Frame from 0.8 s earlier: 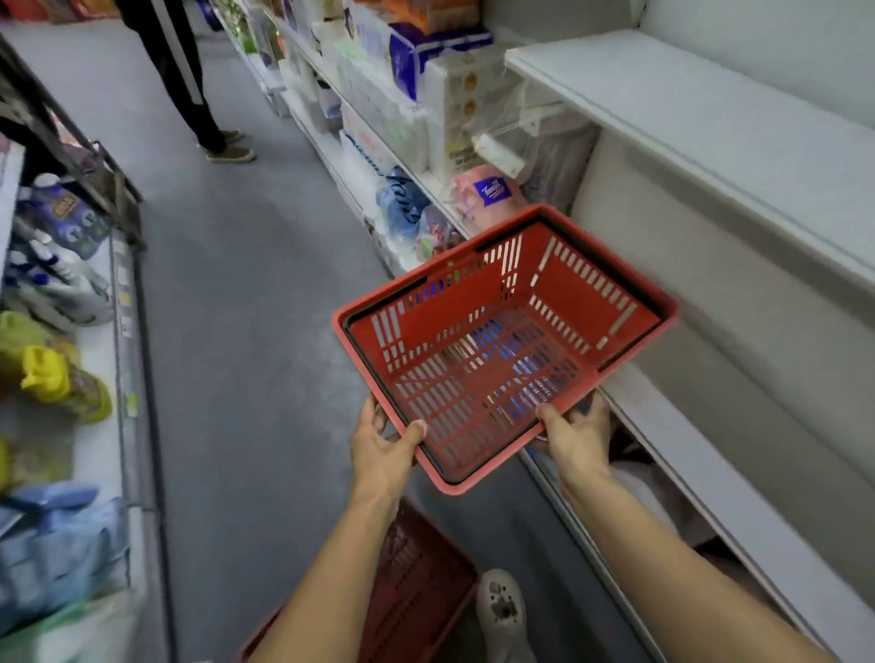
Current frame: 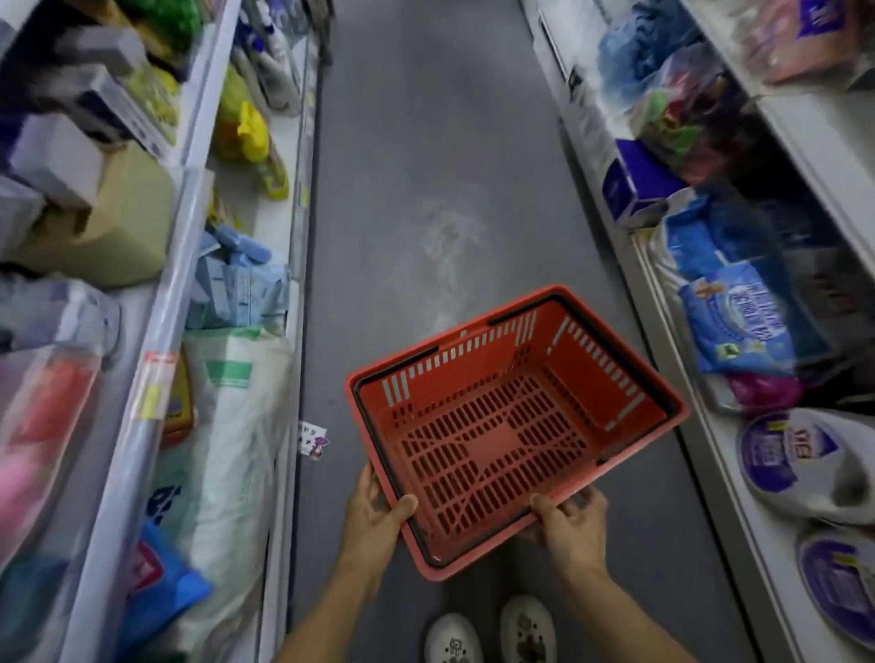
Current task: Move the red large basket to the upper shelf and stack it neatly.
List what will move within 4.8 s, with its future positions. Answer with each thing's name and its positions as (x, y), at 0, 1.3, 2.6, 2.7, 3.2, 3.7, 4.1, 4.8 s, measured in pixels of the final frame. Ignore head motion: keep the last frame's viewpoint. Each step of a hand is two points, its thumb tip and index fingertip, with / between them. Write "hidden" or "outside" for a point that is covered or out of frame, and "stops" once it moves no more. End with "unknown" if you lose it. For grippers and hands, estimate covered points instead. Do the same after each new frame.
red shopping basket with black handles: (509, 424) (493, 430) (631, 468) (681, 536) outside outside hidden hidden

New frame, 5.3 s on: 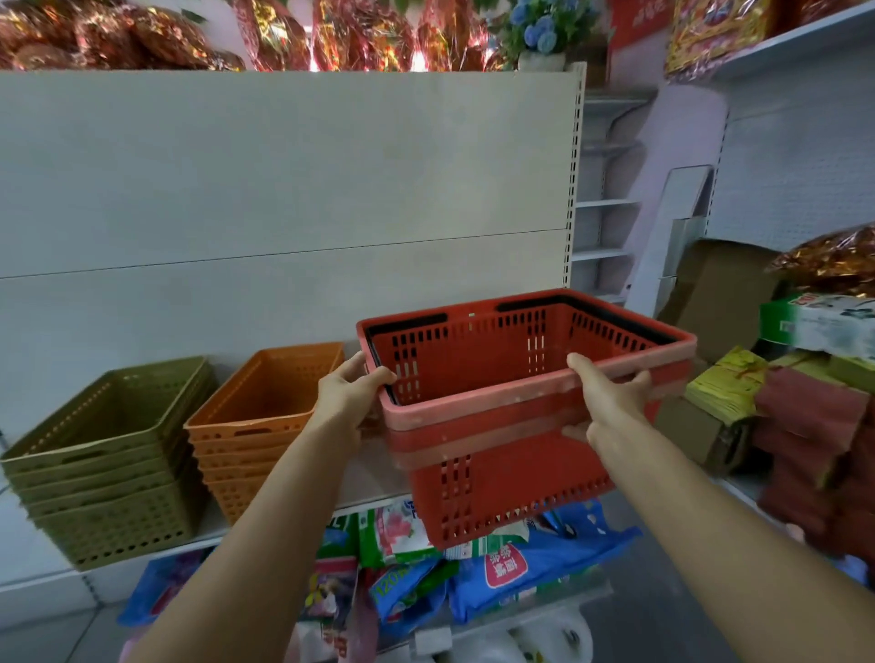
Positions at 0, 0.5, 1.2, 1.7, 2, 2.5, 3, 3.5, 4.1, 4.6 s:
red shopping basket with black handles: (520, 362) (521, 360) (522, 339) (522, 339) (522, 339) (522, 339) (522, 339) (522, 339) (522, 339) (564, 342)
red shopping basket: (522, 465) (520, 457) (520, 416) (520, 416) (520, 416) (520, 416) (520, 416) (520, 416) (520, 416) (549, 417)
stack of small green baskets: (116, 462) (116, 462) (116, 462) (116, 462) (116, 462) (121, 452) (74, 405) (187, 257) (267, 350) (329, 340)
left hand: (391, 372)/(375, 346) (437, 390)/(381, 339) (383, 386)/(356, 346) (47, 444)/(5, 418) (24, 441)/(15, 435) (13, 450)/(14, 423) outside (120, 306)/(83, 267) (242, 399)/(209, 356) (305, 397)/(278, 359)
right hand: (572, 352)/(647, 365) (505, 385)/(518, 332) (477, 365)/(478, 322) (284, 426)/(274, 413) (152, 431)/(152, 401) (98, 449)/(156, 400) (82, 428)/(106, 363) (220, 313)/(241, 249) (295, 381)/(285, 323) (406, 381)/(421, 343)

